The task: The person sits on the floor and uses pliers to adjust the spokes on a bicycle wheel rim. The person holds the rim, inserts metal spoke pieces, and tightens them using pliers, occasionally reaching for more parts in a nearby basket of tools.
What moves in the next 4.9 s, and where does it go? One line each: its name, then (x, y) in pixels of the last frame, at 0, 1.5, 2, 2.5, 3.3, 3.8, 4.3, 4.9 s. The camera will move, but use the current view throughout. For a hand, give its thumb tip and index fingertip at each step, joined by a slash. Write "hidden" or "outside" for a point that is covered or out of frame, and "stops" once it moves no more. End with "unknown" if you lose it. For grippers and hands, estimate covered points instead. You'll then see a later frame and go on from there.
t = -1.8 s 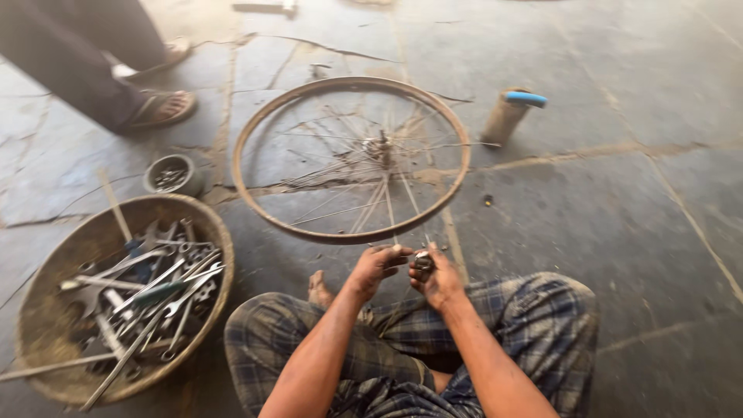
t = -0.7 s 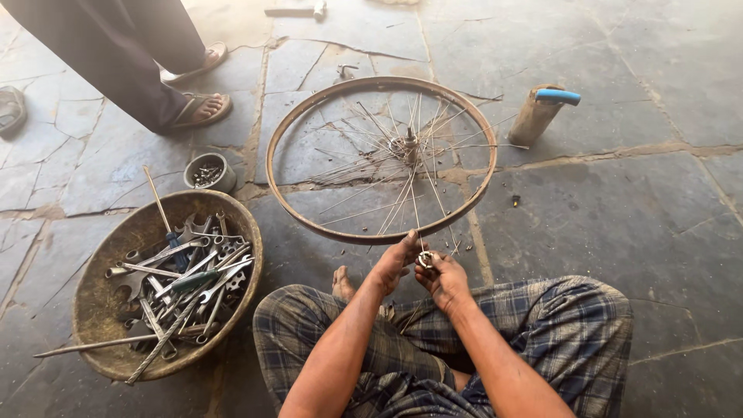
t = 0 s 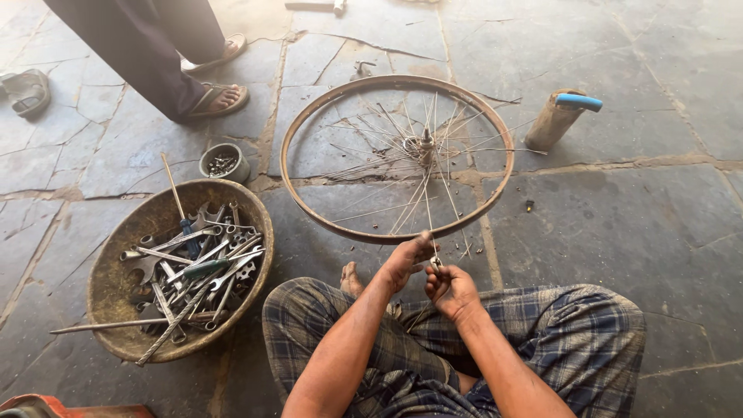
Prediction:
rusty bicycle wheel rim with hub and spokes: (397, 158) (401, 161) (406, 166) (402, 173) (387, 173) (388, 168) (397, 166) (396, 164)
round metal spoke key: (437, 264) (449, 263) (443, 265) (463, 268) (454, 284) (445, 283) stops
left hand: (424, 234)/(435, 243) (444, 255)/(449, 259) (434, 242)/(448, 259) (434, 254)/(438, 263) (428, 283)/(430, 279) (421, 283)/(419, 276) (425, 275)/(415, 272) (417, 274)/(412, 273)
right hand: (440, 266)/(435, 264) (464, 255)/(438, 274) (437, 260)/(445, 262) (473, 264)/(463, 261) (451, 279)/(453, 279) (437, 284)/(439, 284) (431, 282)/(434, 279) (434, 281)/(439, 276)

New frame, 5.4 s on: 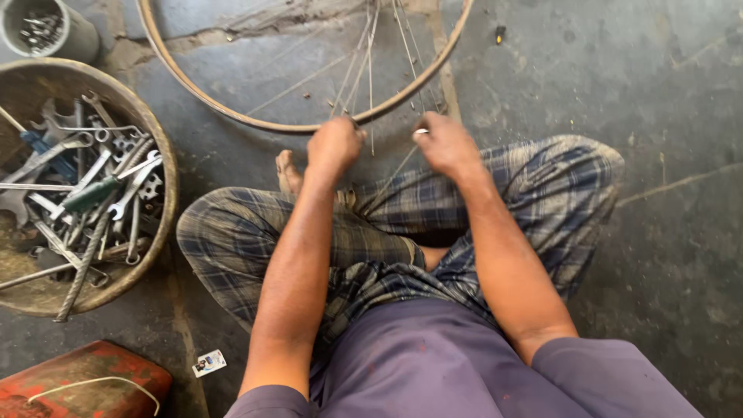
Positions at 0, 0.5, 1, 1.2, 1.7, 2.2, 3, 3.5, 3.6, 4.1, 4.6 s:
rusty bicycle wheel rim with hub and spokes: (306, 12) outside outside outside outside outside outside (323, 1) (322, 0) outside outside
round metal spoke key: (420, 135) (407, 128) (403, 132) (406, 128) (409, 135) (423, 115) (418, 128) (413, 133) (404, 140) (402, 142) (421, 149)
loose thin metal spoke: (395, 174) (402, 161) (399, 164) (397, 162) (394, 171) (393, 174) (391, 178) (391, 180) (390, 182) (392, 184) (394, 187)
left hand: (365, 135)/(353, 134) (380, 143)/(363, 143) (379, 146)/(363, 145) (377, 142)/(361, 149) (370, 144)/(361, 153) (374, 148)/(354, 141) (375, 152)/(358, 149) (381, 130)/(373, 146) (378, 127)/(375, 140) (369, 102)/(371, 110) (336, 106)/(344, 114)
right hand: (416, 133)/(420, 129) (404, 128)/(406, 124) (400, 131)/(403, 127) (402, 126)/(403, 123) (405, 129)/(407, 123) (436, 95)/(419, 98) (418, 116)/(417, 102) (416, 119)/(414, 112) (409, 126)/(406, 118) (401, 114)/(395, 114) (429, 118)/(418, 126)

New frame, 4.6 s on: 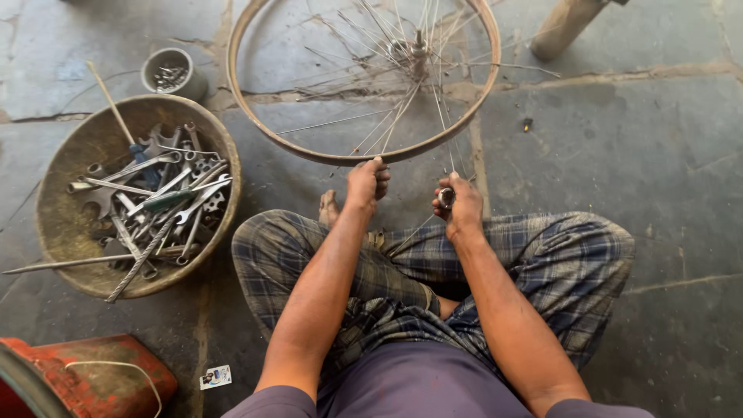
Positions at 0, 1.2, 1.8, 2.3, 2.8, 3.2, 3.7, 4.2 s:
rusty bicycle wheel rim with hub and spokes: (365, 60) (317, 78) (319, 92) (316, 94) (319, 95) (308, 79) (323, 81) (328, 81)
round metal spoke key: (446, 197) (475, 193) (452, 218) (446, 226) (437, 228) (423, 232) (424, 223) (424, 223)
loose thin metal spoke: (418, 228) (439, 220) (434, 240) (441, 233) (439, 234) (422, 235) (427, 220) (427, 220)
left hand: (379, 158)/(383, 166) (288, 138)/(293, 128) (302, 134)/(314, 114) (290, 133)/(302, 113) (279, 141)/(291, 118) (254, 145)/(265, 123) (254, 145)/(270, 136) (269, 142)/(287, 133)
right hand: (455, 176)/(445, 182) (479, 176)/(474, 178) (440, 203)/(444, 205) (431, 217)/(436, 216) (429, 220)/(434, 217) (410, 221)/(414, 217) (438, 169)/(441, 169) outside

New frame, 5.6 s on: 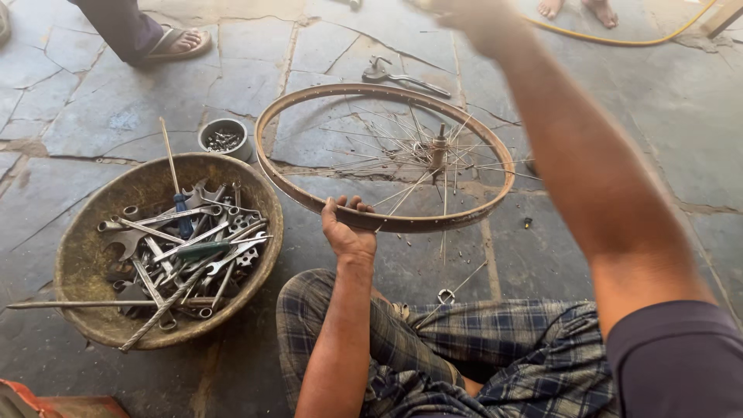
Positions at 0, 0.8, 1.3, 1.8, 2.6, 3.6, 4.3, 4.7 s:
rusty bicycle wheel rim with hub and spokes: (385, 157) (393, 157) (404, 157) (412, 160) (407, 166) (399, 157) (393, 159) (400, 154)
left hand: (328, 200)/(343, 199) (335, 203)/(347, 204) (341, 203)/(351, 207) (346, 201)/(353, 205) (344, 201)/(350, 207) (346, 200)/(354, 205) (350, 202)/(355, 208) (357, 198)/(361, 202)
right hand: (437, 17)/(426, 2) (496, 246)/(508, 229) (491, 276)/(490, 256) (486, 276)/(487, 256) (488, 270)/(489, 251) (592, 201)/(583, 199) outside outside

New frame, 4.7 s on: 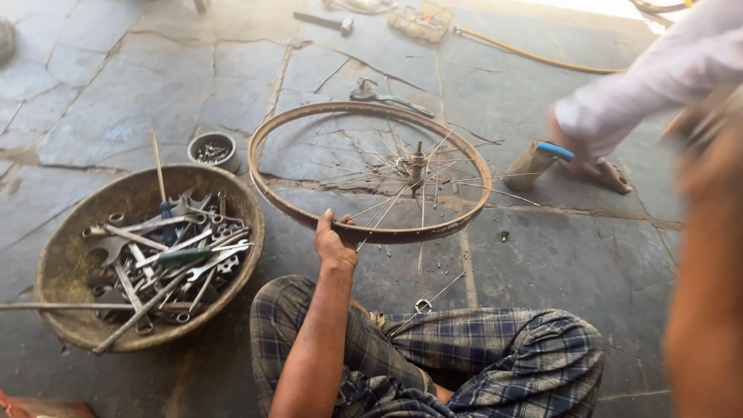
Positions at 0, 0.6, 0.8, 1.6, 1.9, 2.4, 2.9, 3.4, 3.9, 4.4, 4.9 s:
rusty bicycle wheel rim with hub and spokes: (370, 171) (376, 171) (376, 164) (419, 187) (423, 185) (416, 177) stops
metal pliers: (702, 125) (498, 305) (516, 300) (508, 322) (479, 333) (479, 317) (473, 291) (472, 271) (482, 263) (476, 269) (474, 266)
left hand: (327, 211)/(332, 215) (326, 213)/(338, 212) (338, 210)/(348, 205) (432, 252)/(449, 247) (426, 246)/(455, 247) (376, 218)/(407, 217) (375, 218)/(406, 219) (380, 218)/(413, 219) stops
right hand: (720, 98)/(698, 97) (468, 336)/(468, 302) (498, 320)/(473, 292) (488, 339)/(468, 321) (460, 354)/(447, 334) (459, 351)/(458, 310) (450, 338)/(456, 293) (471, 304)/(508, 269) (463, 291)/(466, 280) (476, 304)/(505, 265) (478, 299)/(507, 264)

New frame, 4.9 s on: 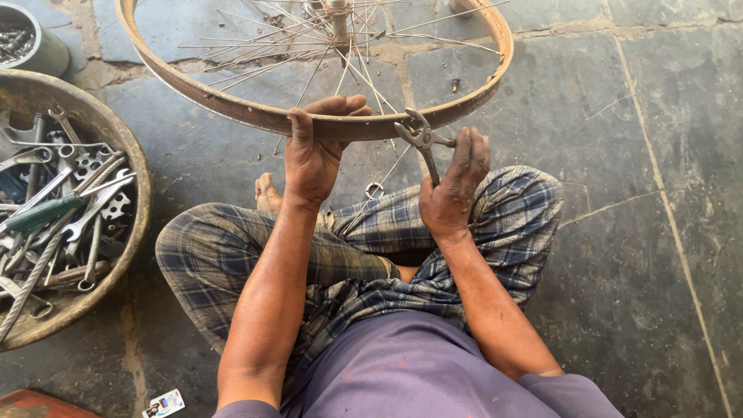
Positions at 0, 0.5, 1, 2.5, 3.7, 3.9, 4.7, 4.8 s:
rusty bicycle wheel rim with hub and spokes: (315, 33) (315, 38) (327, 26) (302, 54) (319, 46) (341, 13) outside outside
metal pliers: (425, 143) (414, 148) (396, 193) (361, 221) (370, 213) stops
left hand: (291, 114)/(341, 103) (287, 120)/(340, 108) (336, 125)/(368, 123) (132, 129)/(152, 125) (219, 116)/(203, 118) (229, 114)/(209, 105) (293, 116)/(302, 125) (297, 114)/(305, 127)
right hand: (434, 177)/(464, 132) (406, 177)/(427, 151) (411, 248)/(366, 232) (364, 233)/(363, 222) (453, 94)/(452, 93) (473, 92)/(482, 82) (550, 62)/outside (539, 53)/outside

